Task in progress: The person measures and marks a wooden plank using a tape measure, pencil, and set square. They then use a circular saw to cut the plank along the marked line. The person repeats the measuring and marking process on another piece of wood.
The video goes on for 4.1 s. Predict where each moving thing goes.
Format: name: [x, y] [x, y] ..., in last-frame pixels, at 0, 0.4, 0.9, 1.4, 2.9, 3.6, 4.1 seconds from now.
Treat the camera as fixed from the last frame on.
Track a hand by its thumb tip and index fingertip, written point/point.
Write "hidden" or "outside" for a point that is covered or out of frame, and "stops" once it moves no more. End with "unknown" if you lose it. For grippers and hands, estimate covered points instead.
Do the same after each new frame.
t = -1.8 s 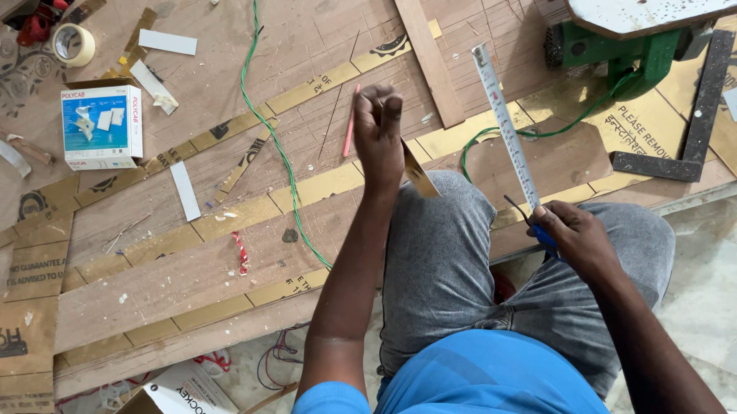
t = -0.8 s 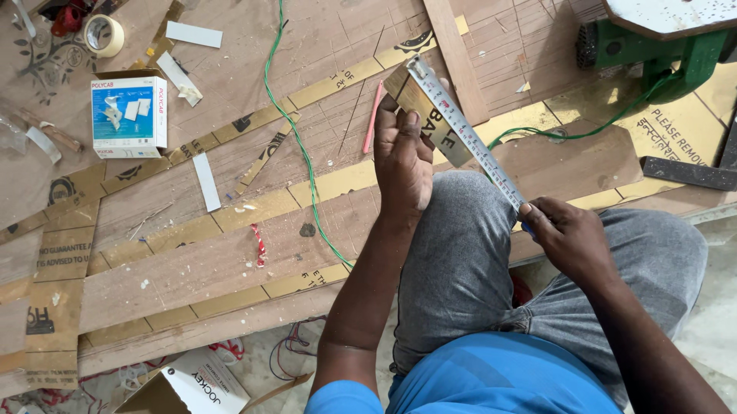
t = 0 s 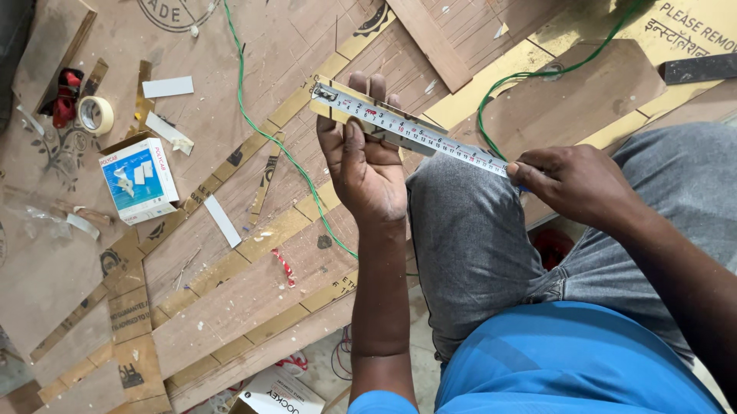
blue and white tape measure: [521, 179] [522, 183] [550, 208] [606, 198] [581, 85] [559, 80] [550, 79]
short gold laminate piece: [375, 118] [374, 122] [382, 132] [177, 70] hidden hidden hidden
left hand: [349, 124]/[334, 92] [350, 128]/[332, 99] [363, 124]/[367, 120] [154, 86]/[161, 91] [389, 144]/[371, 122] [410, 168]/[398, 153] [408, 169]/[396, 155]
right hand: [511, 170]/[519, 173] [511, 173]/[521, 173] [540, 180]/[536, 182] [595, 167]/[589, 180] [584, 87]/[592, 80] [534, 101]/[540, 91] [527, 107]/[538, 99]

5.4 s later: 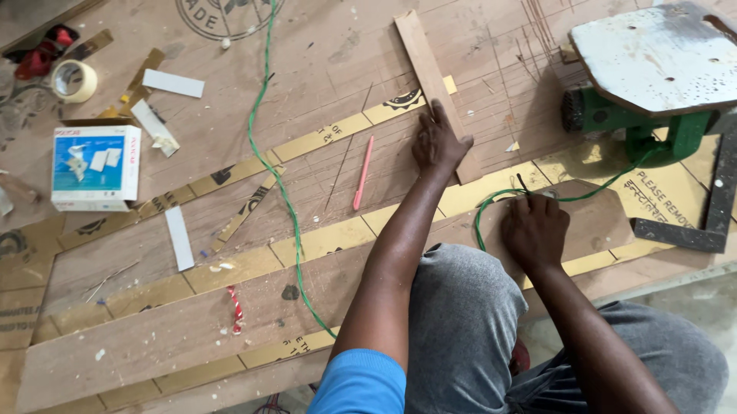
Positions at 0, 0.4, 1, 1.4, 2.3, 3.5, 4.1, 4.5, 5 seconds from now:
blue and white tape measure: [537, 198] [539, 197] [532, 197] [529, 199] [437, 225] [450, 220] [446, 216] [446, 216] [458, 217]
short wooden slat: [436, 97] [472, 97] [488, 110] stops
black metal set square: [719, 212] [719, 212] [719, 212] [719, 212] [719, 212] [719, 212] [736, 230] outside outside
left hand: [473, 142]/[431, 101] [488, 154]/[473, 120] [337, 125]/[309, 101] [386, 258]/[368, 236] [376, 269]/[362, 251] [361, 233]/[356, 230] [351, 235]/[347, 224] [386, 225]/[378, 207] [461, 248]/[471, 210]
right hand: [511, 212]/[518, 204] [510, 213]/[517, 202] [509, 213]/[515, 206] [505, 214]/[510, 206] [431, 247]/[438, 216] [471, 258]/[472, 231] [706, 251]/outside [698, 245]/outside [681, 247]/outside

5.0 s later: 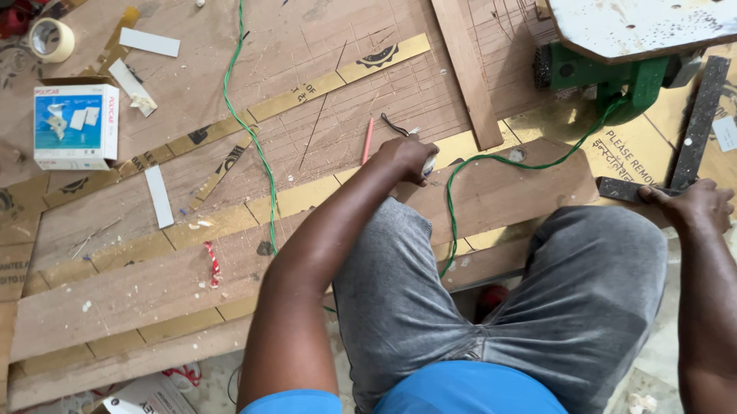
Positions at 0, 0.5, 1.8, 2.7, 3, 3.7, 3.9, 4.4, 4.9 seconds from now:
blue and white tape measure: [424, 162] [418, 154] [367, 156] [400, 184] [313, 205] [290, 245] [327, 216] [483, 264] [517, 266]
long gold laminate strip: [190, 141] [190, 141] [190, 141] [190, 141] [190, 141] [187, 140] [221, 183] [292, 220] [298, 225]
black metal set square: [691, 155] [689, 167] [672, 190] [701, 180] stops
left hand: [423, 188]/[434, 153] [428, 168]/[416, 136] [359, 144]/[360, 137] [416, 185]/[405, 168] [323, 196]/[319, 192] [293, 233]/[285, 224] [335, 207]/[330, 199] [510, 251]/[507, 242] [544, 268]/[544, 259]
right hand: [638, 192]/[702, 194] [638, 202]/[676, 215] [635, 215]/[664, 225] [436, 171]/[439, 166] [404, 91]/[404, 72] [405, 119]/[408, 106] [465, 168]/[462, 155] [598, 218]/[606, 194] [563, 272]/[569, 257]

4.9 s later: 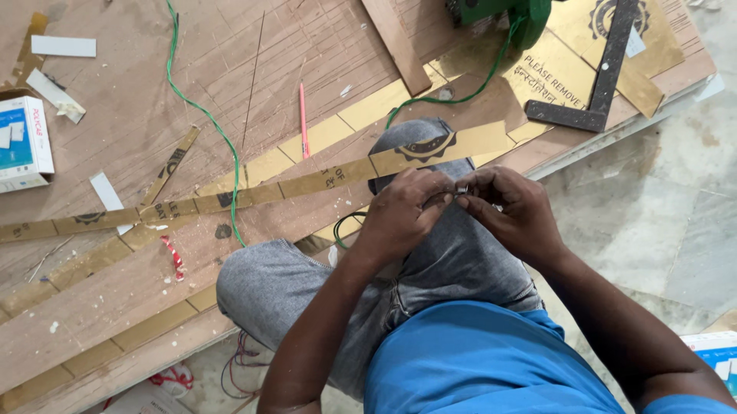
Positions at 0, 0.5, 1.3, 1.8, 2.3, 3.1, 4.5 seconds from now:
blue and white tape measure: [432, 201] [346, 193] [376, 192] [377, 196] [376, 196] [369, 195] [405, 175]
long gold laminate strip: [215, 202] [218, 198] [234, 200] [247, 194] [250, 195] [250, 199] [255, 184]
left hand: [447, 197]/[446, 189] [368, 171]/[359, 171] [394, 166]/[384, 170] [394, 168]/[383, 170] [391, 173]/[380, 170] [390, 172]/[388, 166] [419, 149]/[407, 151]
right hand: [466, 199]/[469, 183] [511, 135]/[510, 131] [525, 137]/[528, 125] [558, 126]/[568, 113] [559, 130]/[577, 117] [541, 135]/[552, 118] [561, 95]/[572, 82]

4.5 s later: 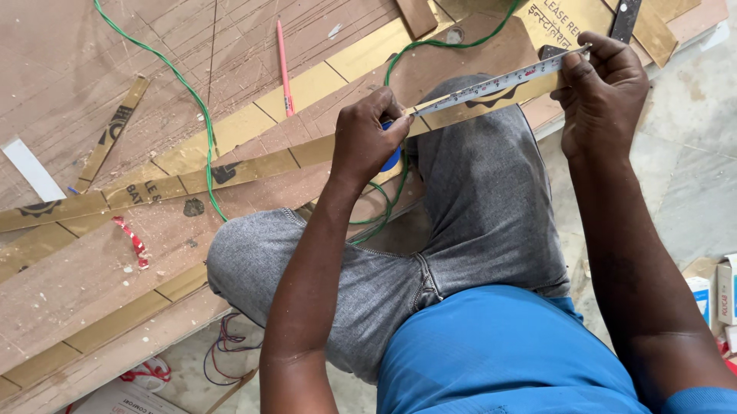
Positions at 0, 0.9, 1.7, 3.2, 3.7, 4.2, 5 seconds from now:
long gold laminate strip: [213, 177] [196, 179] [208, 175] [203, 164] stops
pink pen: [284, 68] [271, 68] outside [490, 122] [484, 124] [505, 124] [512, 121]
left hand: [407, 117]/[394, 119] [393, 122]/[389, 118] [401, 111]/[391, 116] [413, 105]/[406, 107] stops
right hand: [572, 53]/[583, 36] [305, 83]/[294, 73] outside [470, 115]/[480, 111] [469, 120]/[476, 110] [481, 110]/[494, 112] [489, 107]/[499, 106]

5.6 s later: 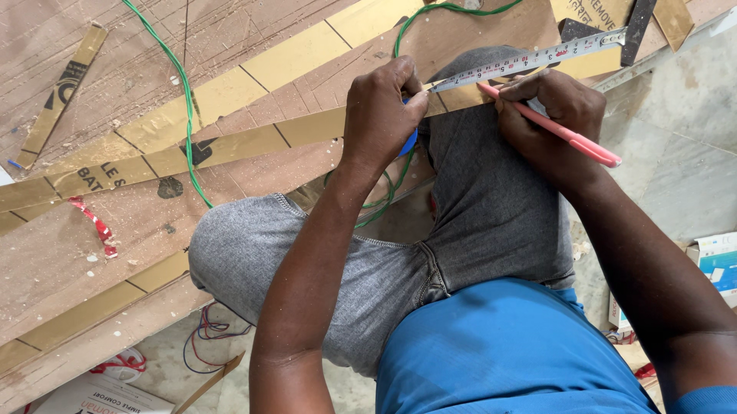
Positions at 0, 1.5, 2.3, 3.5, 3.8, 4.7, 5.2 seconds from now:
pink pen: [549, 124] [548, 125] [574, 117] [564, 126] stops
right hand: [497, 95]/[512, 97] [500, 99]/[511, 100] [512, 93]/[525, 95] [507, 98]/[521, 108] stops

